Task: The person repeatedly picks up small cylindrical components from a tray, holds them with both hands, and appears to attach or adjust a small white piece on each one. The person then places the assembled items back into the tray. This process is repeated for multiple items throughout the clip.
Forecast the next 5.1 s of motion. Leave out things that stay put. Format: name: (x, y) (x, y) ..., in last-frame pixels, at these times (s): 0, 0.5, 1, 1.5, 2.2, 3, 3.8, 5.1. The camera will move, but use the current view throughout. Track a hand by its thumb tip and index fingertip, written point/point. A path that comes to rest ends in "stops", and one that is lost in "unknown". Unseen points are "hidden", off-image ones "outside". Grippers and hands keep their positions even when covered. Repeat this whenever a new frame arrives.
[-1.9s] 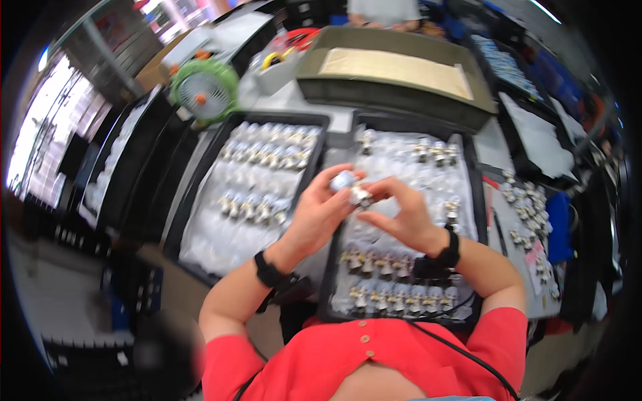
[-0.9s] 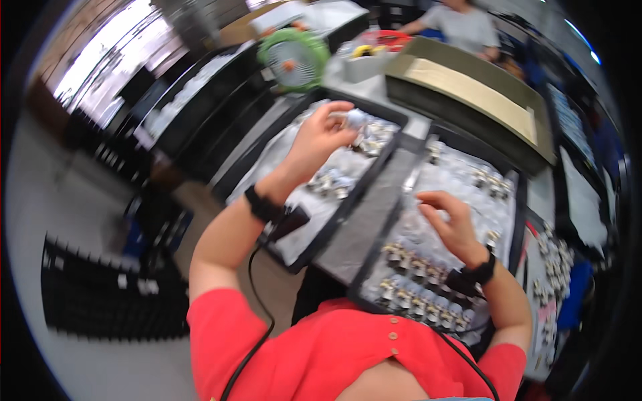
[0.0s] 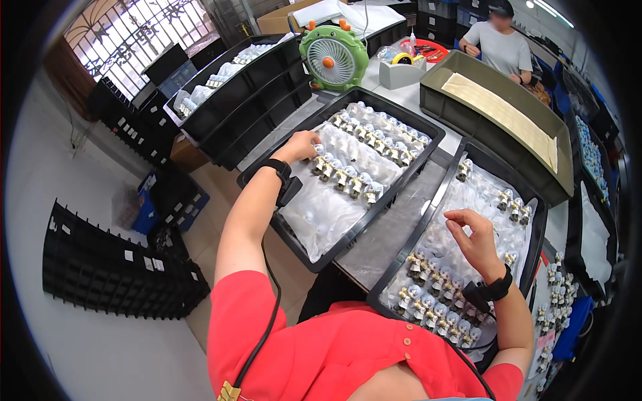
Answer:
blue-haired figurine: (504, 200) (504, 200) (506, 196) (460, 192) (453, 197) (450, 195) (446, 192) (307, 149)
left hand: (313, 155)/(317, 144) (311, 159)/(312, 145) (380, 188)/(394, 167) (454, 204)/(460, 171) (445, 204)/(450, 173) (444, 196)/(451, 177) (441, 199)/(445, 171) (305, 145)/(308, 137)
right hand: (450, 224)/(450, 216) (452, 217)/(451, 209) (503, 197)/(513, 187) (461, 203)/(472, 186) (465, 204)/(446, 210) (443, 225)/(457, 209) (444, 222)/(459, 202) (441, 230)/(441, 223)

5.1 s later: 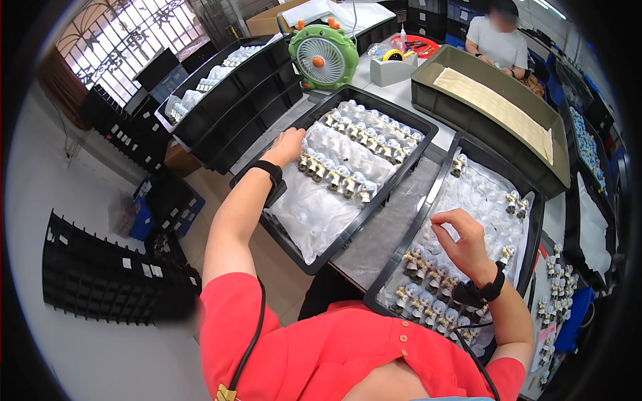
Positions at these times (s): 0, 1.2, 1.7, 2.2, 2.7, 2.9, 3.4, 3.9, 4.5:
blue-haired figurine: (458, 164) (470, 161) (460, 194) (454, 200) (451, 201) (453, 201) (455, 206) (453, 197) (400, 176)
left hand: (298, 146)/(300, 138) (414, 200)/(429, 183) (453, 211)/(461, 170) (447, 210)/(451, 183) (443, 207)/(450, 180) (445, 206)/(451, 178) (446, 200)/(457, 185) (442, 189)/(455, 176) (403, 176)/(407, 160)
right hand: (437, 227)/(437, 220) (467, 170)/(474, 168) (464, 209)/(460, 199) (459, 218)/(451, 212) (460, 217)/(448, 210) (459, 218)/(449, 207) (440, 234)/(459, 215) (450, 227)/(461, 210) (462, 221)/(466, 202)

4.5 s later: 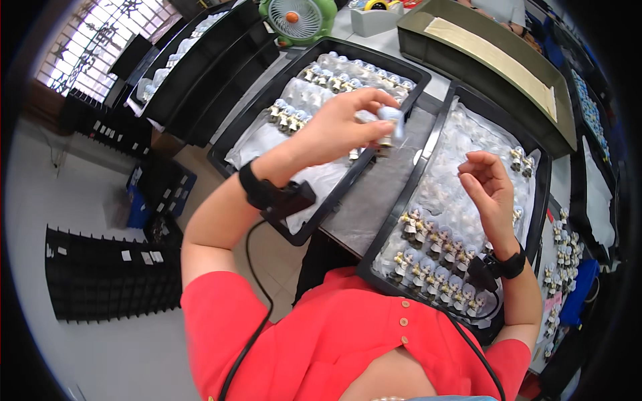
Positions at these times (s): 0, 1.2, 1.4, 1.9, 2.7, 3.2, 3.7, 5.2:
blue-haired figurine: (389, 127) (260, 178) (297, 175) (337, 175) stops
blue-haired figurine: (517, 158) (517, 158) (517, 158) (517, 158) (517, 157) (495, 132) (453, 161) (434, 168)
white tissue sheet: (263, 148) (303, 124) (313, 119) (309, 121) (326, 112) (318, 115) stops
left hand: (392, 128)/(397, 110) (284, 183)/(291, 165) (319, 183)/(323, 168) (345, 180)/(342, 161) (313, 119)/(303, 101) (399, 151)/(412, 123) (451, 182)/(451, 144) (429, 144)/(453, 152)
right hand: (464, 178)/(468, 157) (370, 119)/(372, 118) (387, 114)/(390, 112) (414, 126)/(416, 115) (513, 158)/(524, 151) (486, 148)/(491, 121) (444, 182)/(453, 144) (435, 198)/(449, 148)

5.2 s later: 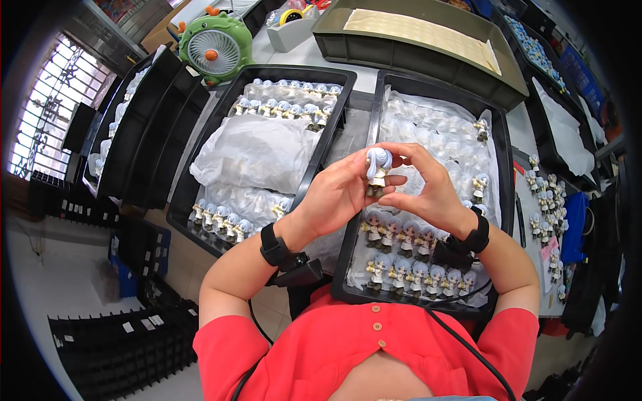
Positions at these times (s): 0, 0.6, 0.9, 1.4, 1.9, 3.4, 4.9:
blue-haired figurine: (377, 170) (252, 205) (269, 201) (269, 203) hidden hidden hidden
blue-haired figurine: (481, 129) (481, 129) (481, 129) (481, 129) (473, 118) (381, 169) (375, 177)
left hand: (362, 150)/(392, 148) (262, 208)/(261, 197) (273, 203)/(269, 188) (272, 202)/(271, 190) (310, 196)/(315, 173) (381, 179)/(374, 143) (364, 155)/(394, 156)
right hand: (386, 201)/(385, 147) (395, 178)/(390, 152) (401, 173)/(397, 155) (454, 131)/(457, 113) (473, 122)/(471, 104) (388, 204)/(382, 144) (380, 209)/(393, 135)

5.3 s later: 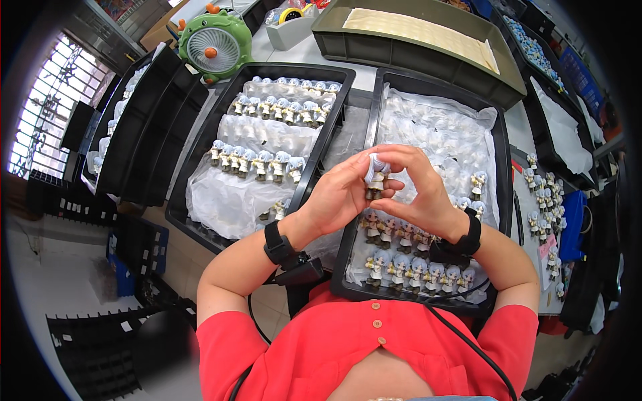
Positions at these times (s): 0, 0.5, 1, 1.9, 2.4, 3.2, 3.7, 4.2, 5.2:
black craft knife: (518, 218) (518, 218) (518, 218) (518, 218) (563, 158) (387, 179) stops
left hand: (365, 152)/(392, 151) (360, 153)/(389, 150) (361, 153)/(390, 150) (357, 155)/(383, 156) (363, 145)/(389, 142) (355, 150)/(378, 144) (357, 152)/(379, 145) stops
right hand: (379, 205)/(383, 152) (382, 204)/(380, 184) (381, 203)/(380, 182) (525, 201)/(526, 204) (555, 164)/(550, 162) (396, 196)/(379, 153) (393, 196)/(378, 157) (396, 198)/(377, 160) (399, 198)/(378, 161)

